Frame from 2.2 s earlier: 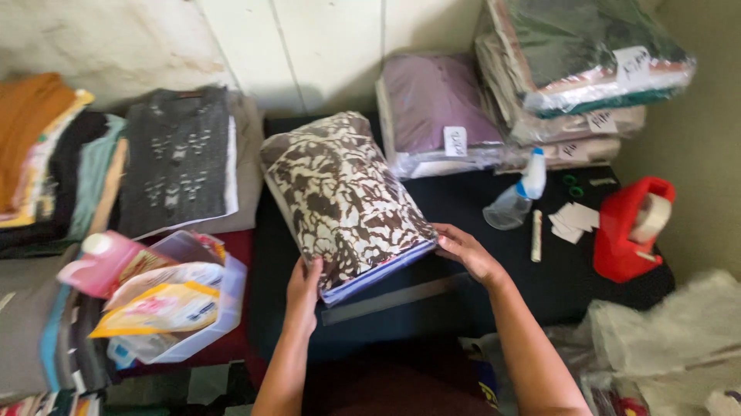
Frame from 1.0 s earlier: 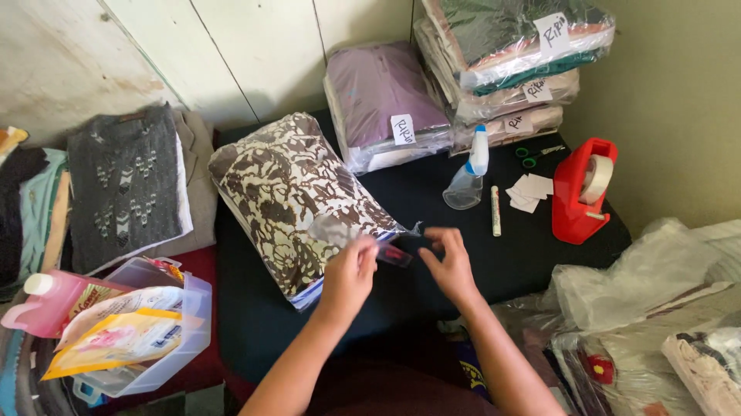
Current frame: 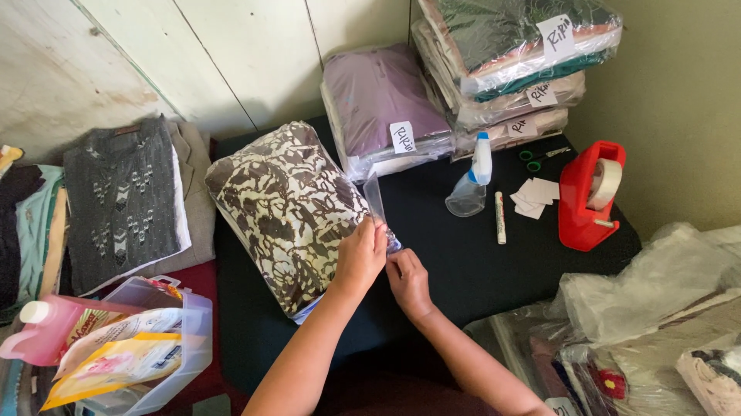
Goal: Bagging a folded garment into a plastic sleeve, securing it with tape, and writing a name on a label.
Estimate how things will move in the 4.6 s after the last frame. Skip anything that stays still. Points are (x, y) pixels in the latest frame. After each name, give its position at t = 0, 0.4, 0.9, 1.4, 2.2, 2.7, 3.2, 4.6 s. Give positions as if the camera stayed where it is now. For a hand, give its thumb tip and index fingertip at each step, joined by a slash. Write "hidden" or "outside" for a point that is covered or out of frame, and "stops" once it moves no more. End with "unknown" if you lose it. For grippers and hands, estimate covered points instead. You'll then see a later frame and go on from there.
left hand: (384, 225)/(377, 229) (395, 240)/(379, 226) (392, 252)/(373, 225) (384, 254)/(372, 224) (386, 262)/(372, 228) (385, 261)/(372, 227) (386, 259)/(371, 228) (389, 254)/(376, 221)
right hand: (387, 262)/(390, 260) (387, 265)/(389, 256) (379, 279)/(381, 259) (370, 292)/(372, 265) (621, 208)/(606, 218) (613, 212)/(604, 210) (612, 229)/(611, 227) (404, 260)/(398, 263)

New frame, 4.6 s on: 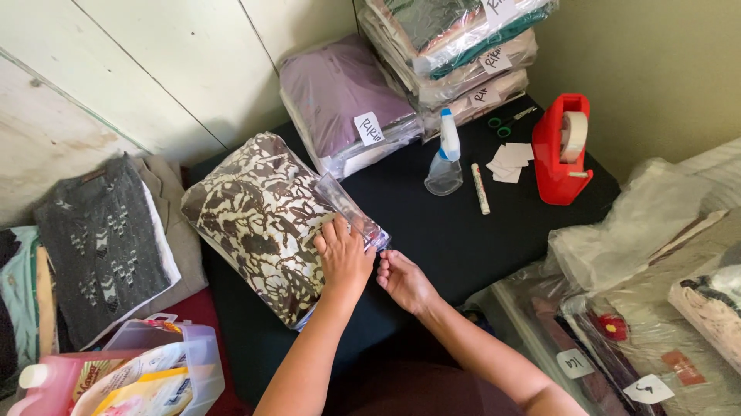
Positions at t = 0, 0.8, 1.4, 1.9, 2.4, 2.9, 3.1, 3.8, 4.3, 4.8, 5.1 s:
clear plastic ruler: (346, 209) (353, 211) (357, 215) (362, 218) stops
left hand: (374, 249)/(355, 219) (374, 251)/(360, 217) (372, 234)/(372, 229) stops
right hand: (390, 252)/(384, 256) (383, 244)/(380, 255) (382, 247)/(381, 259) (383, 254)/(380, 262) (379, 254)/(378, 262) (378, 255)/(376, 263) (378, 254)/(377, 267) (374, 264)/(372, 272) (378, 255)/(376, 268) (380, 259)/(379, 271) (379, 267)/(383, 283)

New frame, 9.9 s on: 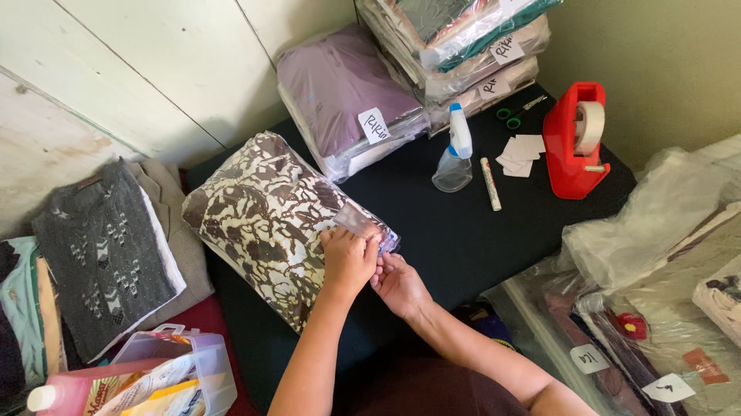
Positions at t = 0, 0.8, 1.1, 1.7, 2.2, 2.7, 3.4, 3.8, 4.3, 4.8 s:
clear plastic ruler: (361, 224) (363, 225) (364, 225) (363, 224) (361, 222) (355, 222) (179, 299) (207, 383) (389, 229) (433, 207)
left hand: (378, 237)/(377, 233) (379, 237)/(378, 233) (377, 236)/(377, 234) (378, 237)/(377, 235) (375, 237)/(376, 235) (376, 239)/(375, 236) (274, 290)/(275, 279) (278, 378)/(280, 363) (356, 338)/(342, 308) outside
right hand: (386, 252)/(385, 256) (379, 253)/(375, 266) (375, 264)/(374, 275) (378, 258)/(375, 274) (376, 265)/(378, 277) (395, 259)/(398, 270) (396, 251)/(409, 242) (393, 253)/(407, 244) (418, 289)/(412, 270) (445, 243)/(443, 225)

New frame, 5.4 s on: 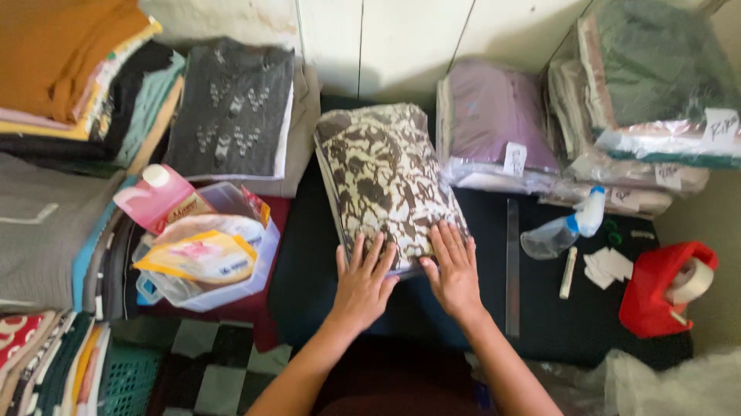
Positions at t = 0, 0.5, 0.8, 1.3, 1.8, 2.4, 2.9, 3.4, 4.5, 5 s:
bagged stack of brown patterned clothes: (390, 190) (395, 195) (399, 200) (398, 207) (404, 238) (405, 248) (409, 263) (403, 272) (382, 273) (377, 254)
left hand: (397, 277)/(392, 244) (360, 193)/(345, 169) (356, 128)/(346, 110) (356, 111)/(357, 119) (348, 140)/(348, 148) (311, 170)/(314, 188) (295, 281)/(282, 271) (294, 261)/(306, 261) unknown
right hand: (424, 259)/(433, 228) (470, 226)/(475, 209) (492, 241)/(476, 236) (493, 253)/(469, 251) (519, 281)/(500, 275) (505, 292)/(488, 286) (525, 245)/(501, 247) (518, 282)/(505, 272) (452, 279)/(445, 266) (450, 253)/(447, 245)

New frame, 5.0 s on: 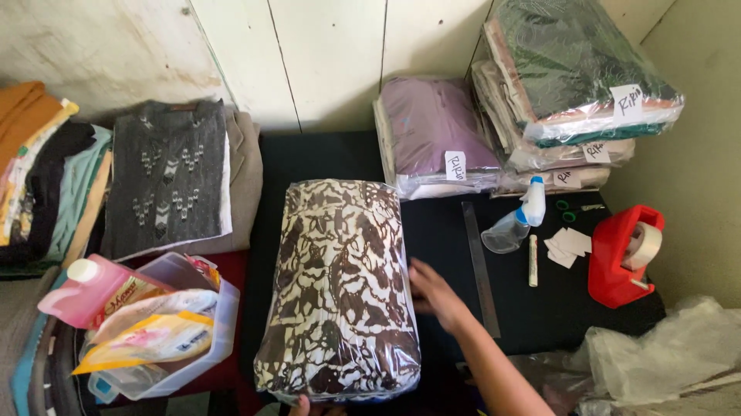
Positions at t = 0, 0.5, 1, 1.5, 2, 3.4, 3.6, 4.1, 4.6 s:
bagged stack of brown patterned clothes: (340, 290) (335, 274) (337, 223) (340, 219) (339, 200) stops
white marker pen: (533, 260) (533, 260) (533, 260) (533, 260) (533, 260) (519, 299) (453, 310) (424, 322) (522, 331)
small white paper label: hidden hidden hidden hidden hidden (479, 289) (416, 310) (398, 300) (402, 305)
right hand: (410, 273)/(409, 264) (397, 285)/(388, 276) (420, 252)/(409, 245) (412, 274)/(423, 249) (544, 269)/(553, 264) (496, 296)/(494, 295) (436, 306)/(438, 302) (423, 328)/(417, 330) (514, 319)/(518, 299)

